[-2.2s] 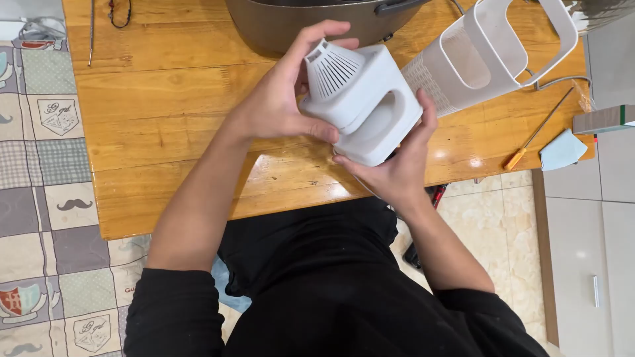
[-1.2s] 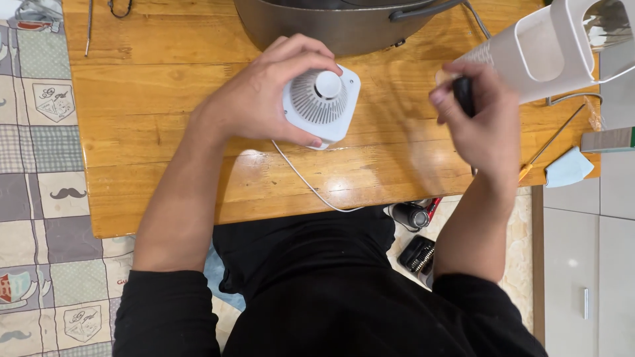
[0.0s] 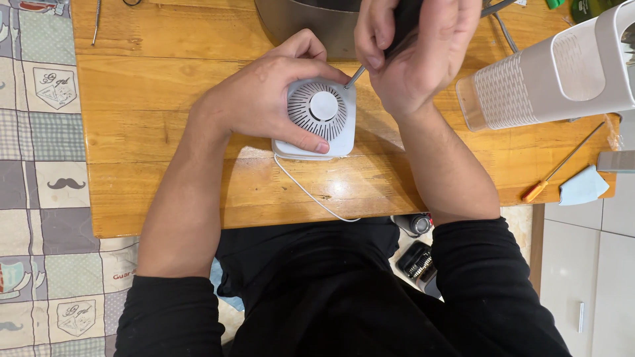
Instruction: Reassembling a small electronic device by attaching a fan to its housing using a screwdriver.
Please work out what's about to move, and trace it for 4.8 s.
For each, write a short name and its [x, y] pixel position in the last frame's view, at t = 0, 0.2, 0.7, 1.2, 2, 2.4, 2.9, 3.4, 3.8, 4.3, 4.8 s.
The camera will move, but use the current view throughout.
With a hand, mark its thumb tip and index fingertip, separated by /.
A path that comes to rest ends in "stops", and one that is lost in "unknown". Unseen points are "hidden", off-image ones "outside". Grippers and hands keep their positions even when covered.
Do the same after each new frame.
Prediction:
black-handled screwdriver: [401, 32] [395, 28] [417, 22] [408, 22] [393, 22] [401, 33] [393, 39] [392, 37] [388, 42] [382, 53] [385, 48]
left hand: [325, 152]/[348, 83] [326, 151]/[348, 84] [325, 148]/[347, 83] [331, 143]/[346, 85] [339, 135]/[351, 85] [340, 136]/[351, 84] [340, 138]/[351, 84] [343, 135]/[350, 83] [321, 110]/[352, 82] [320, 88]/[354, 84] [324, 86]/[350, 88]
right hand: outside/[423, 5] outside/[395, 3] outside/[409, 18] unknown

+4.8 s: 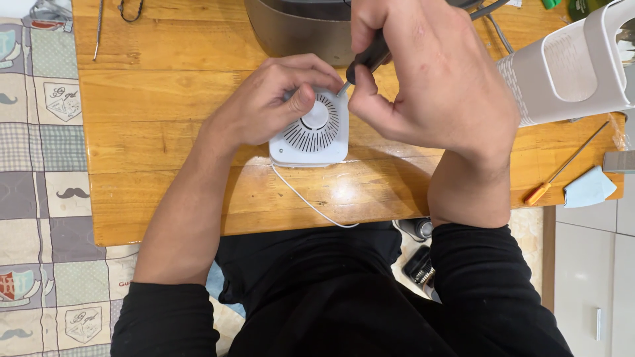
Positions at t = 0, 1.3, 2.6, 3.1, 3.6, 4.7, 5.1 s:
black-handled screwdriver: [371, 54] [369, 54] [370, 57] [372, 65] [373, 56] [378, 61] [381, 65]
left hand: [312, 92]/[343, 93] [309, 91]/[342, 91] [328, 101]/[341, 95] stops
right hand: [364, 61]/[367, 41] [359, 65]/[361, 44] [361, 64]/[360, 52] [340, 58]/[360, 62] [359, 61]/[366, 50] [355, 61]/[371, 57] [369, 69]/[374, 62]

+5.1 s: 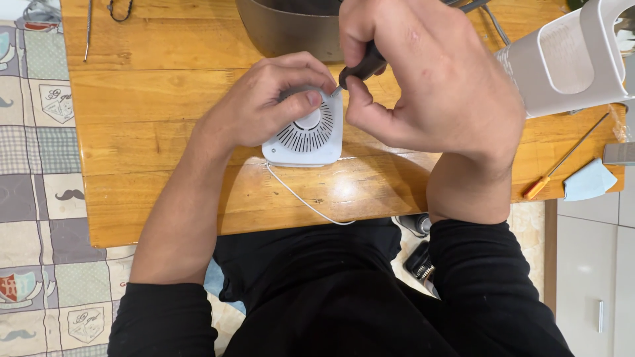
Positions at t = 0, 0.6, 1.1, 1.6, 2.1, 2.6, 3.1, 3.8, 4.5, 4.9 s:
black-handled screwdriver: [368, 62] [368, 67] [364, 76] [367, 72] [367, 72] [364, 79] [368, 82] [422, 72] [332, 81] [326, 88]
right hand: [357, 66]/[360, 60] [343, 62]/[357, 64] [342, 70]/[356, 68] [354, 59]/[360, 66] [331, 64]/[359, 68] [352, 74]/[355, 70] [359, 71]/[358, 76] [399, 77]/[389, 64] [327, 89]/[344, 77] [340, 88]/[339, 70]

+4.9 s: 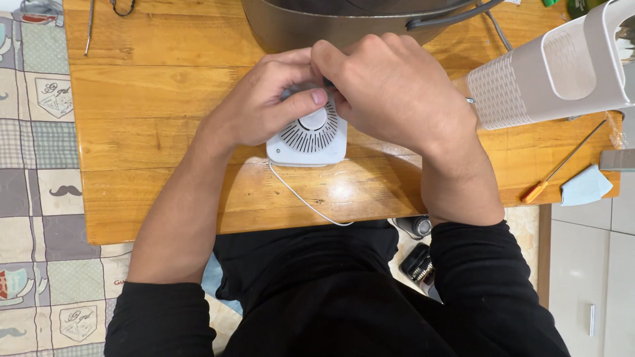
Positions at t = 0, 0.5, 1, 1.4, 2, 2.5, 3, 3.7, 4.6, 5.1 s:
white fan housing with vented cone: [309, 127] [307, 126] [307, 126] [304, 124] [334, 107] [352, 101] [357, 97] [357, 96] [352, 94] [351, 95]
black-handled screwdriver: [330, 87] [334, 76] [326, 91] [317, 113] [357, 81] [492, 81] [393, 89] [386, 89] [399, 94] [403, 96]
long silver screw: hidden hidden [268, 55] [198, 45] [197, 50] [196, 58] stops
silver screw: [278, 151] [278, 151] [278, 151] [278, 151] [314, 129] [328, 124] [328, 120] [334, 118] [334, 115] [340, 117]
left hand: [327, 94]/[335, 105] [322, 83]/[335, 86] [266, 59]/[269, 51] [186, 49]/[195, 52] [268, 50]/[267, 53] [345, 145]/[341, 86] [354, 135]/[341, 113] stops
right hand: [345, 87]/[344, 70] [339, 77]/[348, 65] [292, 121]/[312, 74] [303, 145]/[302, 100] [341, 121]/[356, 84] [447, 102]/[447, 54] [359, 127]/[374, 89] [348, 105]/[370, 86] [353, 87]/[388, 98] [348, 97]/[391, 94]

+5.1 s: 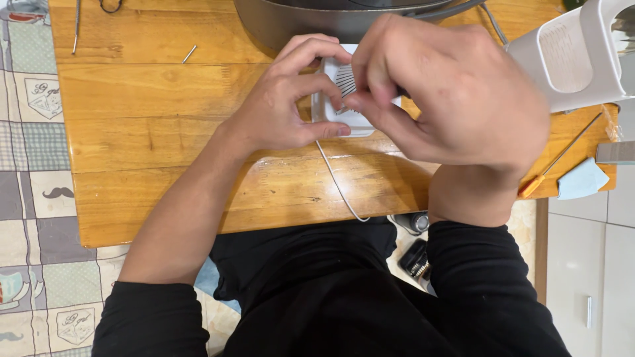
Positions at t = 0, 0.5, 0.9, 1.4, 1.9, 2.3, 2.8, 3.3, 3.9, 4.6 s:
white fan housing with vented cone: [348, 89] [348, 91] [351, 115] [350, 88] [350, 89] [349, 89] [346, 89] [340, 87] stops
black-handled screwdriver: [401, 90] [379, 80] [383, 93] [387, 93] [387, 90] [382, 94] [380, 105] [376, 106] [373, 114] hidden
right hand: [345, 92]/[389, 88] [339, 34]/[355, 38] [344, 53]/[324, 73] [336, 86]/[368, 68] [346, 98]/[385, 68] [347, 90]/[385, 81] [366, 91]/[373, 108] [363, 93]/[367, 103] [360, 102]/[368, 108] [359, 99]/[370, 107]

